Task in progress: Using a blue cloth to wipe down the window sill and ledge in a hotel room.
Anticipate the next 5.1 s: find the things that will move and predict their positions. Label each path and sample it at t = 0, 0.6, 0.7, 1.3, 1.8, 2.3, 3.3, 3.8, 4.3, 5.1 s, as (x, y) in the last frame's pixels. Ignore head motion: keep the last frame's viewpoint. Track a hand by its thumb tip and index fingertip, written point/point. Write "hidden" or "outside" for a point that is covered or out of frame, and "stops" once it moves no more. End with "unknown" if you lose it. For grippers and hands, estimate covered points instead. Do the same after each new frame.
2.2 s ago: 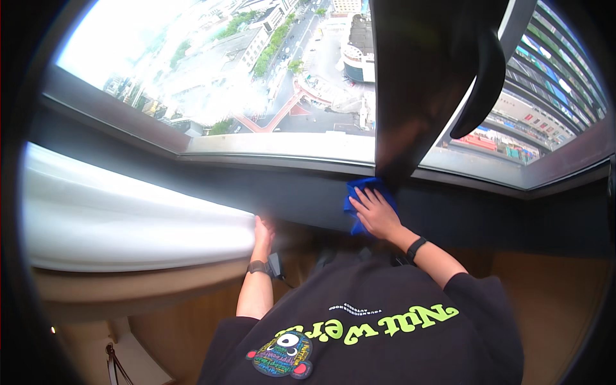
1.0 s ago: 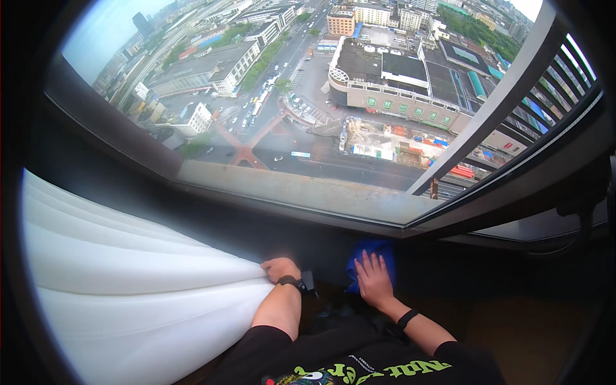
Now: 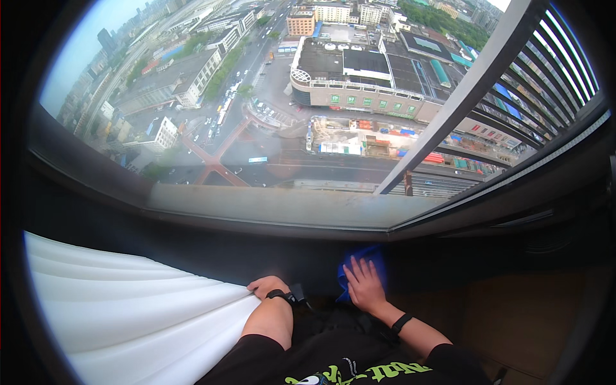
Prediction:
blue cloth: (362, 271) (452, 272) (428, 271) (370, 271) (449, 271) (361, 270) (454, 271) (396, 271) (329, 264) (441, 268)
white sheer curtain: (130, 310) (129, 312) (129, 314) (138, 324) (137, 321) stops
left hand: (249, 283)/(269, 279) (247, 287)/(265, 285) (248, 287)/(267, 284) (255, 286)/(252, 293) (248, 287)/(266, 287) stops
right hand: (350, 285)/(347, 266) (448, 263)/(460, 256) (422, 264)/(434, 251) (365, 281)/(358, 264) (444, 263)/(455, 252) (351, 274)/(350, 254) (451, 261)/(463, 254) (388, 267)/(397, 248) (322, 271)/(312, 251) (436, 264)/(445, 248)

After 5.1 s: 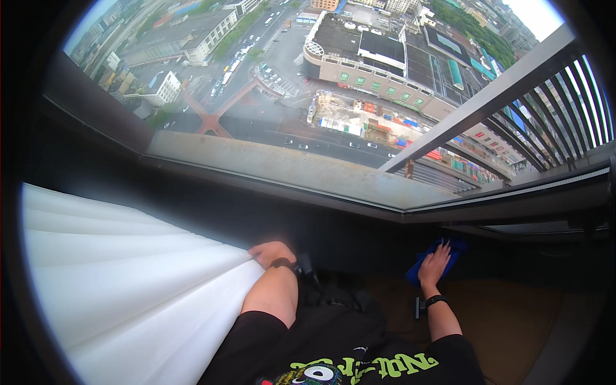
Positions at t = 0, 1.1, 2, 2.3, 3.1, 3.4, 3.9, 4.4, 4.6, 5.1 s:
blue cloth: (436, 260) (407, 255) (350, 240) (389, 247) (379, 246) (351, 241) (388, 249) (426, 256) (402, 254) (362, 242)
white sheer curtain: (125, 279) (122, 282) (116, 270) (113, 273) (106, 271) (103, 270) (92, 286) (94, 274) (92, 278) (90, 273)
right hand: (431, 254)/(442, 241) (402, 265)/(394, 247) (340, 251)/(336, 230) (383, 256)/(382, 234) (373, 240)/(389, 225) (338, 250)/(341, 225) (386, 257)/(382, 238) (422, 252)/(435, 241) (394, 248)/(408, 233) (349, 252)/(352, 228)

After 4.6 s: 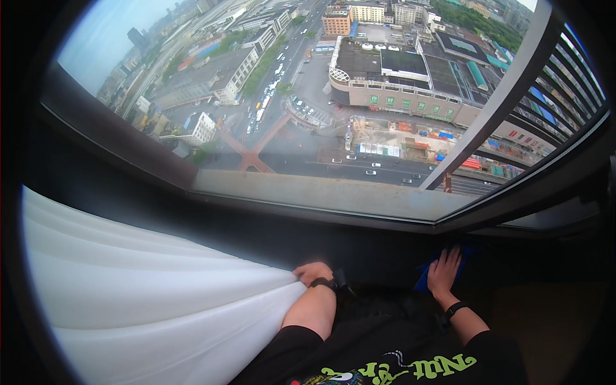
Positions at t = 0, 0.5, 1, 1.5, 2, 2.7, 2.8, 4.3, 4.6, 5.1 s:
blue cloth: (444, 268) (405, 258) (454, 263) (475, 269) (396, 255) (471, 269) (472, 268) (431, 260) (481, 265) (459, 264)
white sheer curtain: (142, 291) (141, 286) (141, 293) (141, 290) (135, 288) (120, 286) (120, 286) (122, 279) (123, 277) (131, 278)
right hand: (437, 262)/(448, 246) (393, 268)/(394, 245) (449, 266)/(455, 248) (473, 261)/(485, 251) (383, 266)/(386, 243) (465, 268)/(469, 251) (468, 265)/(473, 250) (425, 272)/(426, 251) (480, 256)/(491, 246) (449, 261)/(459, 244)

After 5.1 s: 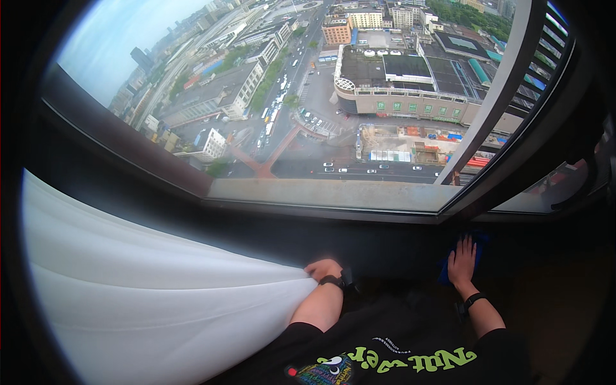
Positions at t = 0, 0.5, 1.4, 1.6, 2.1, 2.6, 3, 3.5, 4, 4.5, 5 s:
blue cloth: (464, 255) (400, 252) (477, 255) (454, 255) (398, 252) (473, 254) (493, 256) (451, 256) (383, 248) (467, 255) (482, 254)
white sheer curtain: (146, 287) (147, 286) (186, 296) (185, 303) (180, 311) (191, 312) (180, 312) (170, 306) (167, 301) (170, 305) (172, 304)
right hand: (454, 253)/(462, 236) (390, 269)/(386, 249) (470, 247)/(479, 234) (445, 249)/(453, 232) (392, 264)/(387, 245) (465, 252)/(467, 236) (491, 247)/(501, 238) (442, 254)/(449, 237) (379, 261)/(370, 245) (461, 258)/(463, 240) (478, 246)/(489, 235)

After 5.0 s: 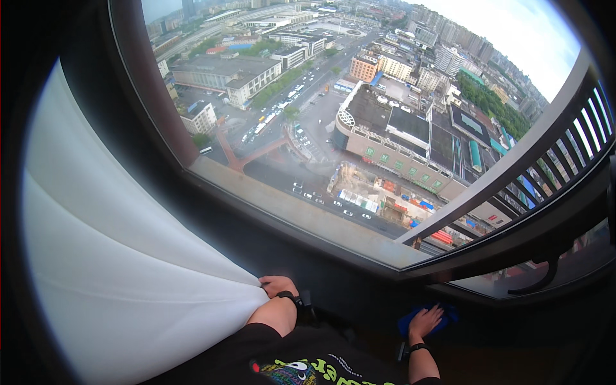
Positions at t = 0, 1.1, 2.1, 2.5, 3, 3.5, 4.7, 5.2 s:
blue cloth: (427, 319) (374, 298) (416, 315) (373, 298) (391, 309) (423, 317) (435, 322) (395, 312)
white sheer curtain: (116, 258) (112, 265) (111, 267) (107, 270) (110, 269) (111, 264) (122, 267) (127, 264)
right hand: (426, 311)/(439, 304) (370, 306)/(370, 290) (409, 309)/(421, 297) (362, 304)/(369, 284) (389, 313)/(391, 296) (420, 307)/(434, 300) (433, 318)/(443, 305) (389, 305)/(404, 294)

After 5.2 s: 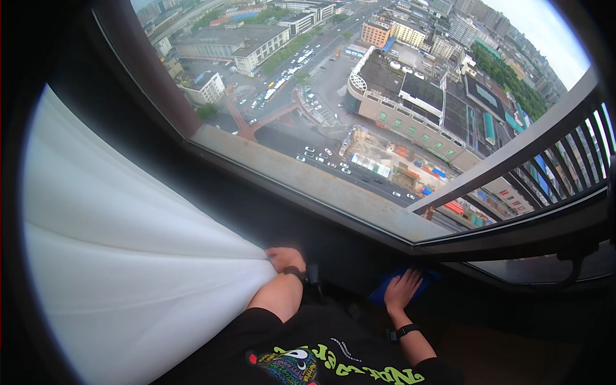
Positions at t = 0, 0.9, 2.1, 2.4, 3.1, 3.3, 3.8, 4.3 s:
blue cloth: (403, 286) (424, 288) (478, 307) (476, 308) (472, 309) (490, 306) (507, 313) (507, 321)
white sheer curtain: (123, 255) (115, 258) outside stops
left hand: (264, 249)/(278, 255) (266, 244)/(259, 249) (326, 234)/(305, 222) (372, 258)/(351, 247) (379, 263)/(361, 252) (372, 267)/(353, 258) unknown
right hand: (398, 278)/(413, 267) (416, 291)/(416, 274) (475, 301)/(486, 295) (471, 304)/(483, 293) (465, 318)/(468, 303) (484, 314)/(488, 300) (504, 314)/(510, 301) (506, 320)/(513, 307)

